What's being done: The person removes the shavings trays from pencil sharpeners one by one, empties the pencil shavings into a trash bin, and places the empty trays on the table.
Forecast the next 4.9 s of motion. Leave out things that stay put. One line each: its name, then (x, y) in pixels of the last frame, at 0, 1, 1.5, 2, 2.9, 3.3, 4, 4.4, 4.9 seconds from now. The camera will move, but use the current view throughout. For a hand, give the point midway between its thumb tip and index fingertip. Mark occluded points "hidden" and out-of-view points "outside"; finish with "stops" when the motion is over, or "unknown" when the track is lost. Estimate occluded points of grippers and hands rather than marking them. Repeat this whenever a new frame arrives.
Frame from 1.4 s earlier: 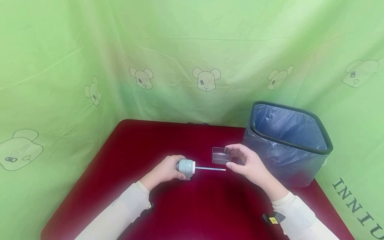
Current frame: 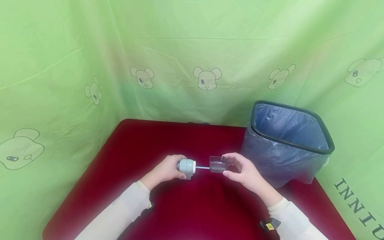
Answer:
clear gray plastic shavings tray: (218, 164) (216, 170) (215, 172) (214, 174) (213, 177) (212, 179) (210, 183) stops
right hand: (228, 167) (225, 172) (224, 174) unknown

